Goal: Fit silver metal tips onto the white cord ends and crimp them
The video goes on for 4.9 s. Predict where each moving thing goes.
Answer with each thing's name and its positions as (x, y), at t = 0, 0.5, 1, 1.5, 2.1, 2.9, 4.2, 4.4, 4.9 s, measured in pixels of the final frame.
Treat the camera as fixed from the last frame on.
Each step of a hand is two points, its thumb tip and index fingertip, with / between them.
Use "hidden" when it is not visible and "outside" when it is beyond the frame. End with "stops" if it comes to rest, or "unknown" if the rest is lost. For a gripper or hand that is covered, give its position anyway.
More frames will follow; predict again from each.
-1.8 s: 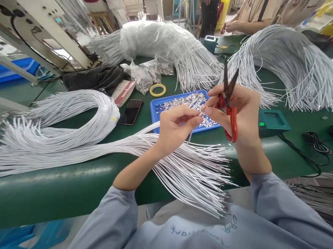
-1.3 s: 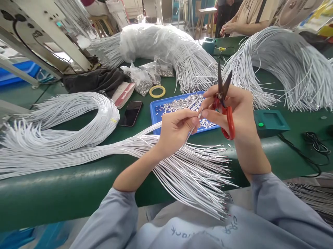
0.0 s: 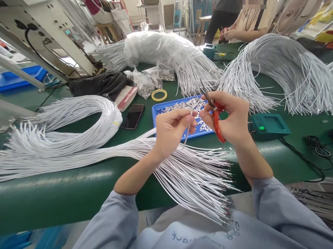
red-handled scissors: (215, 114) (205, 118) (204, 120) (204, 120) (204, 122) (225, 113) (222, 115) (223, 116) (230, 110)
left hand: (198, 117)/(199, 118) (193, 116)/(195, 118) (198, 118)/(200, 121) (194, 117)/(201, 121) (195, 119)/(201, 121) (201, 122)/(202, 123) (211, 130)/(205, 127) (212, 131)/(202, 129) (211, 130)/(200, 129)
right hand: (197, 115)/(200, 104) (196, 122)/(191, 112) (195, 123)/(191, 115) (196, 123)/(191, 116) (197, 125)/(189, 117) (198, 122)/(206, 110) (197, 119)/(205, 111) (199, 119)/(204, 111) (203, 116)/(205, 106)

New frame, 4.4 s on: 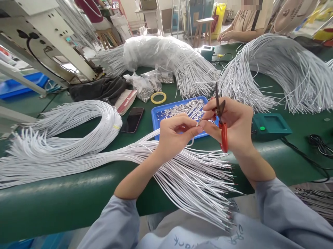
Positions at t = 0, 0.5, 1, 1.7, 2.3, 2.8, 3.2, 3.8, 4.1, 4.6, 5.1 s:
red-handled scissors: (221, 118) (228, 113) (227, 113) (225, 116) (226, 111) (209, 105) (210, 102) (216, 93) (235, 85) (224, 116) (222, 114)
white cord: (191, 142) (190, 142) (187, 142) (188, 143) (186, 142) (220, 187) hidden hidden hidden hidden hidden
white cord: hidden hidden hidden hidden hidden hidden (187, 118) (182, 119) (199, 128) (193, 126) (195, 122)
left hand: (211, 134)/(201, 132) (209, 133)/(199, 132) (201, 126)/(201, 136) (204, 128)/(200, 131) (201, 126)/(194, 128) (241, 206)/(233, 206) (183, 127)/(183, 128) (175, 124)/(177, 126) (206, 134)/(198, 139) (204, 132)/(204, 137) (203, 126)/(201, 131)
right hand: (197, 122)/(202, 114) (201, 119)/(203, 109) (201, 124)/(203, 110) (196, 125)/(204, 111) (202, 115)/(206, 103) (205, 104)/(202, 99) (207, 102)/(204, 97) (211, 95)/(208, 89) (220, 81)/(223, 75) (199, 127)/(202, 111) (197, 124)/(201, 109)

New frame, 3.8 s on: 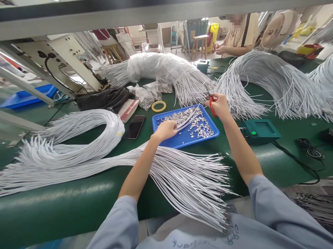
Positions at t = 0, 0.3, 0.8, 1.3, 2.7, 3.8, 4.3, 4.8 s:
red-handled scissors: (211, 102) (226, 95) (213, 122) (212, 121) (197, 128) (213, 125) (212, 124) (211, 123)
white cord: (181, 125) (195, 134) (189, 132) (190, 128) (183, 125) (191, 130) stops
left hand: (175, 130)/(176, 132) (201, 138)/(195, 143) (198, 136)/(199, 140) (197, 131)/(196, 136) (187, 125)/(192, 127) (196, 132)/(194, 137) (200, 134)/(195, 137) (198, 133)/(196, 140)
right hand: (206, 103)/(204, 99) (213, 93)/(215, 88) (193, 132)/(196, 119) (192, 130)/(195, 117) (191, 131)/(182, 121) (191, 131)/(196, 121) (191, 130)/(197, 119) (193, 126)/(197, 120)

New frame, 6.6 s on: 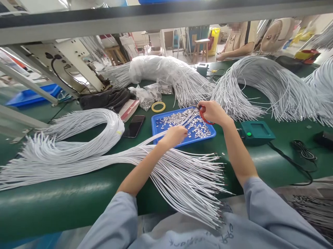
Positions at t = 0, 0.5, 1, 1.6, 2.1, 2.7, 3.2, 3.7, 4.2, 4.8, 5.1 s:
red-handled scissors: (202, 113) (205, 112) (221, 96) (208, 115) (205, 117) (207, 117) (202, 122) (204, 122) (208, 117) (204, 118) (197, 123)
white cord: hidden (178, 126) (193, 127) (188, 130) (185, 124) (185, 124) (185, 125) (186, 125) (182, 132) (181, 133) (174, 127)
left hand: (186, 136)/(186, 138) (169, 132)/(171, 133) (188, 134)/(186, 137) (191, 132)/(194, 139) (188, 125)/(188, 130) (191, 127)/(187, 128) (195, 131)/(187, 130) (194, 129)/(190, 129) (190, 125)/(189, 131) (188, 125)/(187, 134) (177, 120)/(180, 125)
right hand: (204, 112)/(197, 110) (202, 110)/(198, 107) (214, 95)/(216, 91) (188, 122)/(196, 113) (185, 122)/(194, 115) (188, 120)/(194, 114) (185, 125)/(190, 119) (187, 126)/(190, 118) (191, 119)/(195, 112) (186, 123)/(190, 114) (185, 126)/(184, 116)

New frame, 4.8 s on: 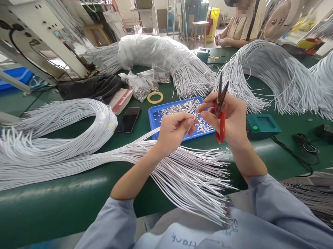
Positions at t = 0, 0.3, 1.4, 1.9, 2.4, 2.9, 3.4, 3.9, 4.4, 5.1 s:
red-handled scissors: (221, 111) (209, 117) (201, 123) (218, 111) (217, 117) (218, 119) (216, 117) (216, 117) (213, 115) (210, 116)
white cord: (189, 128) (180, 121) (185, 121) (187, 116) (194, 120) (194, 121) (193, 120) (191, 118) (192, 117) (194, 119)
left hand: (201, 119)/(196, 129) (186, 112)/(187, 119) (192, 119)/(195, 124) (189, 116)/(189, 121) (198, 123)/(197, 126) (204, 126)/(194, 127) (204, 125)/(193, 127) (198, 118)/(187, 123) (200, 120)/(190, 124) (203, 122)/(193, 126)
right hand: (196, 116)/(202, 105) (193, 120)/(192, 108) (193, 127)/(184, 116) (195, 114)/(200, 106) (194, 121)/(201, 110) (194, 120)/(204, 111) (192, 120)/(202, 111) (194, 123)/(202, 113) (190, 119)/(201, 108) (196, 119)/(199, 111)

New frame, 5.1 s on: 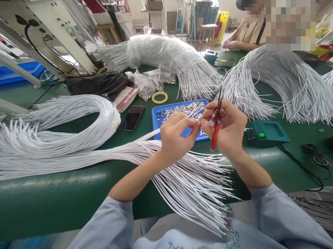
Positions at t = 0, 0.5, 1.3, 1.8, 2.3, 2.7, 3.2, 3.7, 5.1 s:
red-handled scissors: (216, 120) (228, 118) (225, 114) (230, 110) (217, 118) (201, 127) (200, 129) (200, 129) (234, 110)
white cord: (199, 122) (203, 123) (201, 122) (195, 118) (187, 121) (178, 125) (180, 125) (180, 125) (196, 123)
left hand: (209, 125)/(198, 129) (204, 124)/(205, 128) (201, 124)/(200, 128) (197, 119)/(197, 124) (193, 113)/(193, 122) (185, 110)/(186, 114) (187, 110)/(188, 113) (187, 111)/(187, 113) (205, 126)/(200, 124)
right hand: (202, 122)/(205, 114) (206, 121)/(213, 112) (204, 121)/(210, 109) (207, 114)/(212, 104) (199, 119)/(200, 108) (190, 126)/(190, 117) (190, 127)/(191, 120) (192, 127)/(192, 119) (208, 113)/(215, 106)

